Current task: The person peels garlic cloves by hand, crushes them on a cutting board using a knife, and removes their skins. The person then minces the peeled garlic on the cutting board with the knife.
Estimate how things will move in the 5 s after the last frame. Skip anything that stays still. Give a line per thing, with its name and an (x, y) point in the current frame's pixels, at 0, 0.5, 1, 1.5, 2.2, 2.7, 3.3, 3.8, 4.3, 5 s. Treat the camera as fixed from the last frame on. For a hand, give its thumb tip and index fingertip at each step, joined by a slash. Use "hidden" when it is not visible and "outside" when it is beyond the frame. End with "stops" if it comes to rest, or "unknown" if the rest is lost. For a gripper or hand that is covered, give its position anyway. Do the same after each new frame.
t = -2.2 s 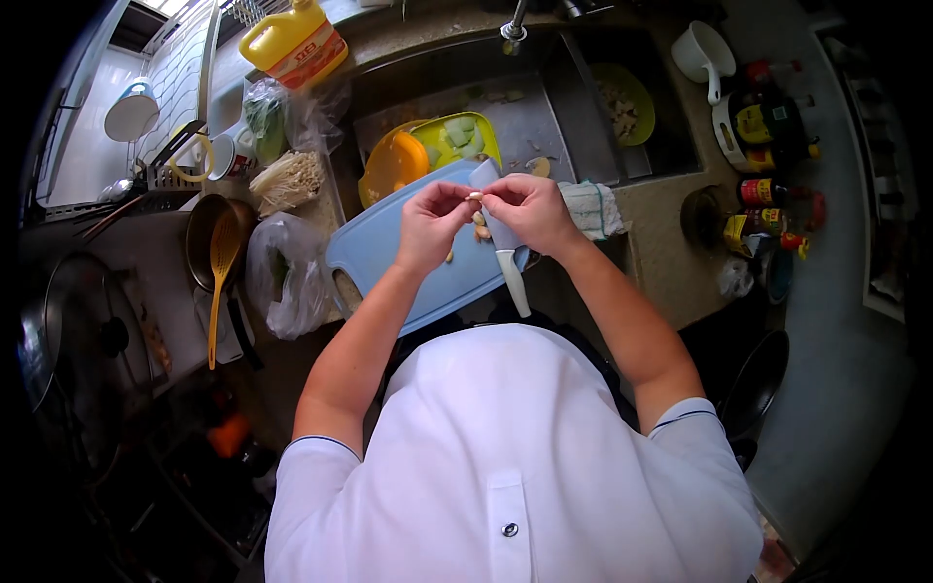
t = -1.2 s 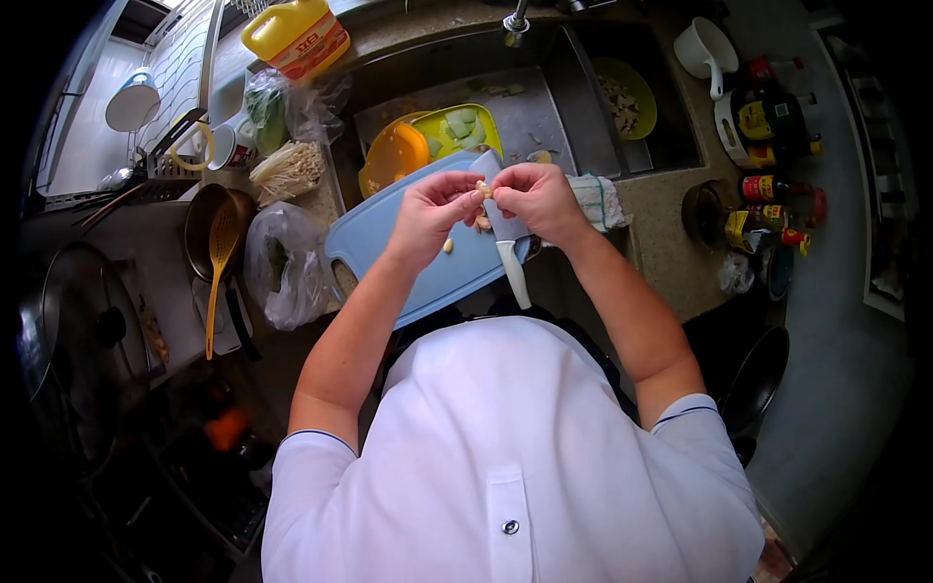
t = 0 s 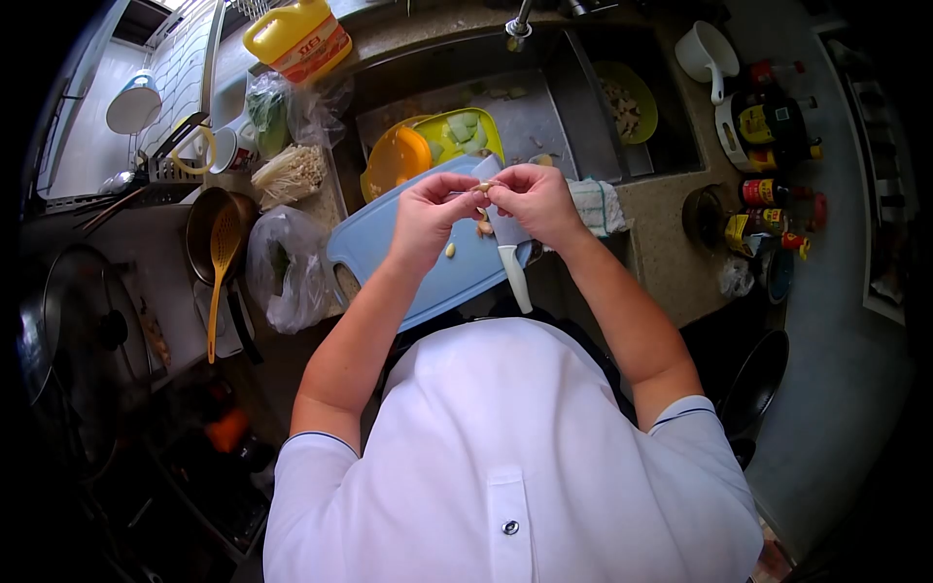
garlic clove: (483, 187) (481, 188) (471, 186) (469, 191) (505, 171) (477, 179) (404, 245) (406, 259) hidden hidden
garlic clove: (485, 229) (485, 229) (485, 229) (485, 229) (485, 229) (485, 229) (485, 229) (480, 221) (470, 209) (454, 215)
left hand: (478, 195)/(476, 184) (470, 187)/(476, 184) (459, 190)/(473, 184) (462, 192)/(468, 184) (505, 177)/(506, 169) (467, 175)/(480, 173) (428, 246)/(423, 237) (479, 230)/(480, 221) (473, 216)/(476, 199) (449, 215)/(449, 208)
right hand: (489, 191)/(486, 191) (487, 192)/(486, 195) (500, 181)/(496, 185) (533, 148)/(531, 141) (511, 171)/(507, 169) (533, 141)/(531, 135) (537, 162)/(542, 160) (507, 218)/(505, 212) (479, 209)/(475, 203) (466, 217)/(463, 214)

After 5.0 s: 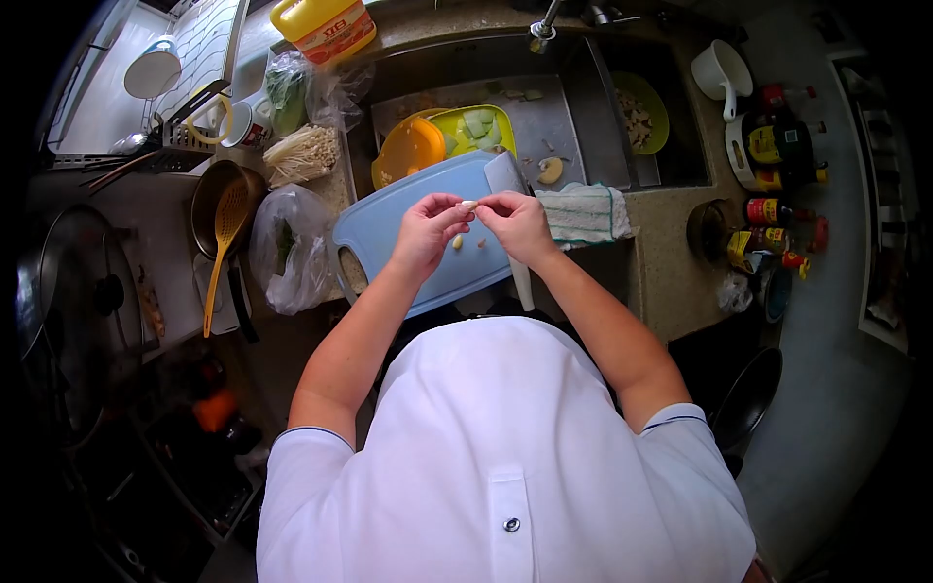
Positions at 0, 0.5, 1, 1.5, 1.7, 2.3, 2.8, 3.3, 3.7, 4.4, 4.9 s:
garlic clove: (468, 206) (475, 207) (487, 206) (486, 198) (489, 199) (493, 192) (493, 184) (497, 186) (485, 177) (495, 181) (482, 170)
left hand: (462, 206)/(461, 199) (473, 212)/(476, 200) (482, 216)/(487, 205) (468, 193)/(478, 184) (478, 198)/(488, 190) (491, 201)/(497, 189) (491, 195)/(493, 183) (493, 197)/(495, 181) (471, 177)/(482, 168) (488, 193)/(496, 181) (466, 173)/(471, 161)
right hand: (478, 209)/(475, 206) (482, 202)/(478, 200) (488, 202)/(487, 206) (498, 198)/(498, 202) (492, 197)/(490, 199) (498, 194)/(492, 194) (500, 184)/(496, 184) (499, 185)/(494, 184) (508, 174)/(504, 174) (498, 183)/(495, 182) (506, 171)/(499, 173)

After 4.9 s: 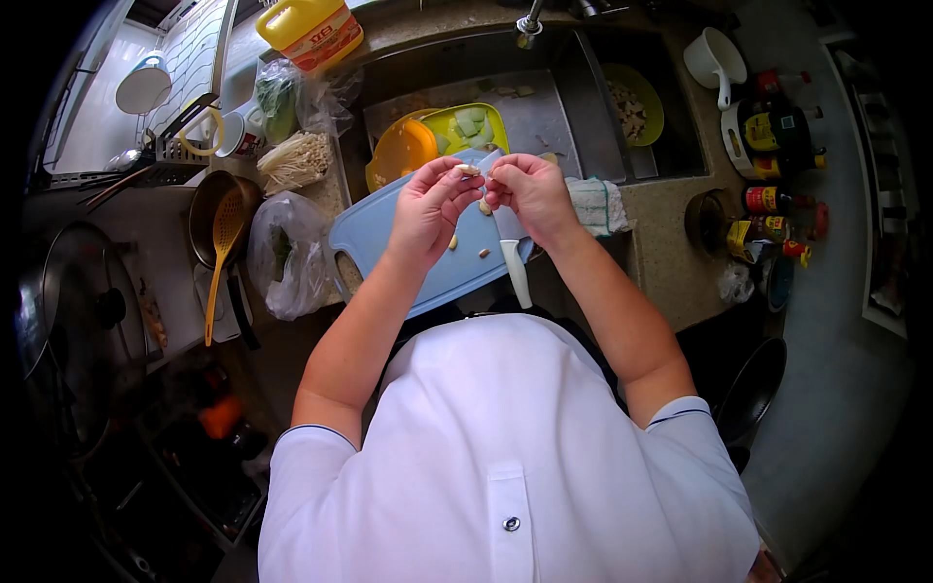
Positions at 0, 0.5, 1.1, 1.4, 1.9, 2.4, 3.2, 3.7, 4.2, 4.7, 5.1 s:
garlic clove: (468, 171) (479, 178) (478, 178) (483, 179) (483, 177) (491, 174) (489, 161) (480, 175) (476, 171) (474, 172) (483, 180)
left hand: (454, 174)/(459, 161) (473, 186)/(473, 176) (467, 175)/(467, 173) (474, 180)/(472, 178) (477, 172)/(479, 166) (481, 170)/(492, 167) (476, 167)/(491, 159) (470, 167)/(485, 162) (467, 170)/(477, 159) (466, 170)/(469, 162) (475, 178)/(486, 169)
right hand: (495, 170)/(488, 172) (487, 180)/(484, 178) (485, 184)/(482, 180) (490, 182)/(488, 182) (490, 179)/(489, 184) (500, 172)/(500, 178) (505, 162)/(498, 152) (493, 175)/(487, 161) (491, 183)/(485, 169) (488, 188)/(484, 176) (495, 181)/(491, 175)

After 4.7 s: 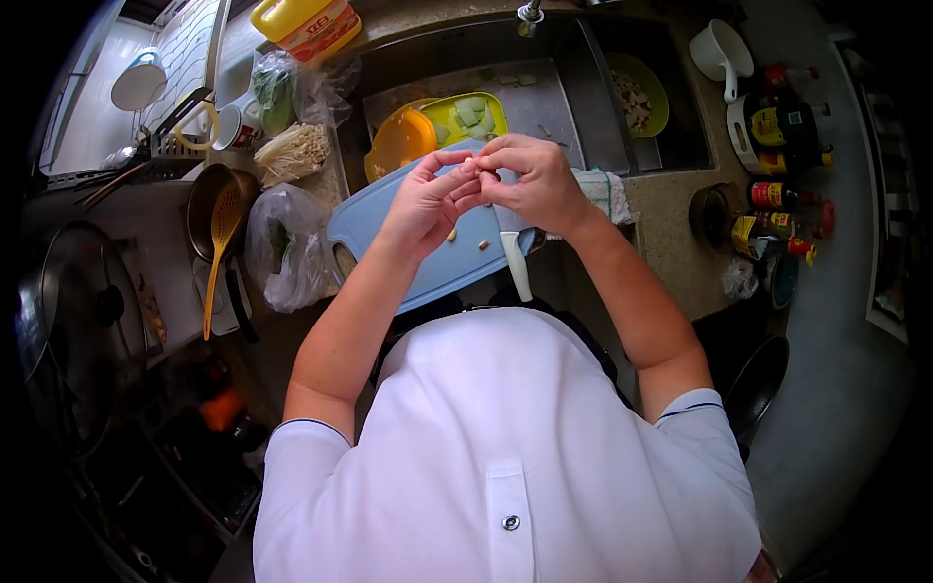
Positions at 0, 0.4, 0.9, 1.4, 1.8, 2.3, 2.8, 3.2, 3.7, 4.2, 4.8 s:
garlic clove: (471, 163) (480, 171) (483, 170) (496, 160) (496, 161) (492, 159) (483, 155) (467, 172) hidden hidden hidden
left hand: (462, 162)/(466, 153) (472, 169)/(484, 160) (477, 172)/(488, 165) (482, 160)/(493, 150) (485, 158)/(494, 148) (480, 159)/(489, 147) (478, 157)/(481, 137) (462, 169)/(464, 148) (451, 245)/(449, 236) (468, 222)/(461, 214) (467, 214)/(468, 204)
right hand: (485, 180)/(481, 168) (493, 172)/(489, 166) (509, 154)/(509, 149) (516, 155)/(511, 150) (507, 165)/(503, 162) (504, 164)/(501, 162) (507, 152)/(501, 154) (531, 129)/(526, 132) (531, 171)/(530, 166) (483, 204)/(484, 198) (480, 203)/(483, 201)

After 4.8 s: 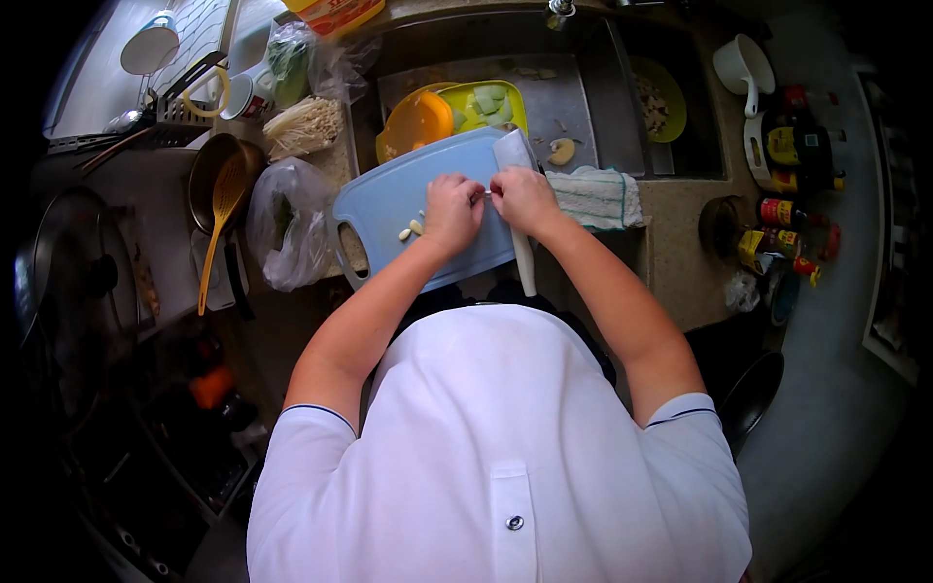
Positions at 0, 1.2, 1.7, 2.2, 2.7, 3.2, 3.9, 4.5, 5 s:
garlic clove: (485, 191) (444, 189) stops
small brownish garlic scrap: (506, 230) (506, 230) (506, 230) (506, 230) (398, 208) hidden hidden hidden hidden
left hand: (480, 203)/(481, 193) (426, 210)/(425, 203) (471, 229)/(469, 226) (461, 222)/(465, 216) (425, 211)/(423, 203) (143, 258)/(147, 260) (443, 244)/(433, 213) (429, 232)/(431, 225) (379, 184)/(375, 179)
right hand: (494, 193)/(497, 191) (476, 225)/(478, 220) (491, 228)/(495, 221) (530, 259)/(546, 243) (526, 263)/(538, 246) (521, 256)/(536, 249) (522, 254)/(532, 240) stops

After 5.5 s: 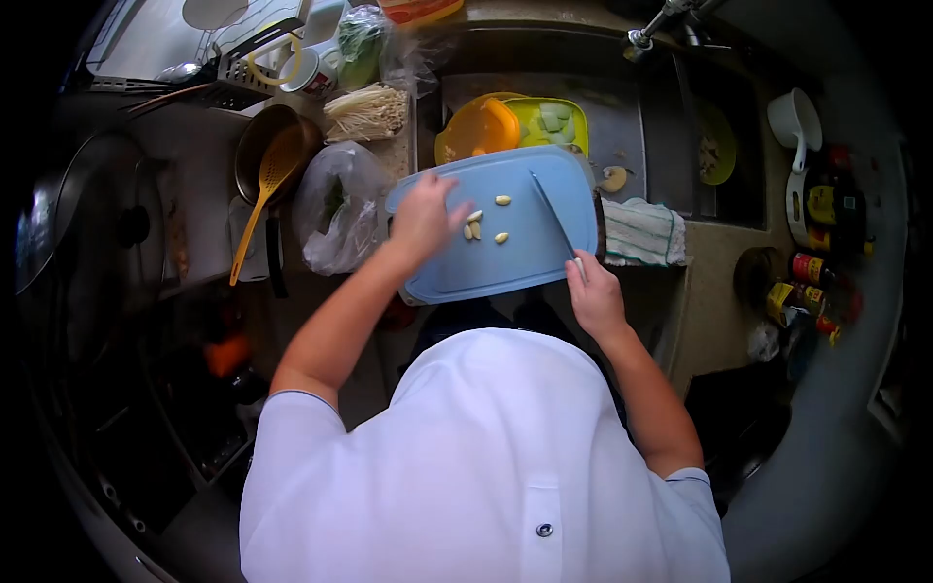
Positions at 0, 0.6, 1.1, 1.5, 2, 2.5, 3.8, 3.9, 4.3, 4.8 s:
white-handled kitchen knife: (561, 230) (544, 236) (533, 234) (533, 242) (543, 234) (535, 242) (529, 241) stops
garlic clove: (503, 200) (515, 217) hidden hidden hidden hidden hidden hidden hidden hidden
left hand: (469, 209)/(455, 183) (513, 234)/(509, 211) (520, 235)/(521, 224) (522, 240)/(525, 230) (531, 238)/(529, 227) (521, 241)/(523, 231) (518, 241)/(519, 235) stops
right hand: (570, 264)/(576, 251) (553, 270)/(558, 257) (542, 267)/(546, 252) (544, 274)/(547, 263) (554, 268)/(556, 257) (550, 272)/(551, 262) (546, 266)/(543, 267) (546, 262)/(544, 268) (545, 261)/(543, 268) (539, 265)/(540, 260)

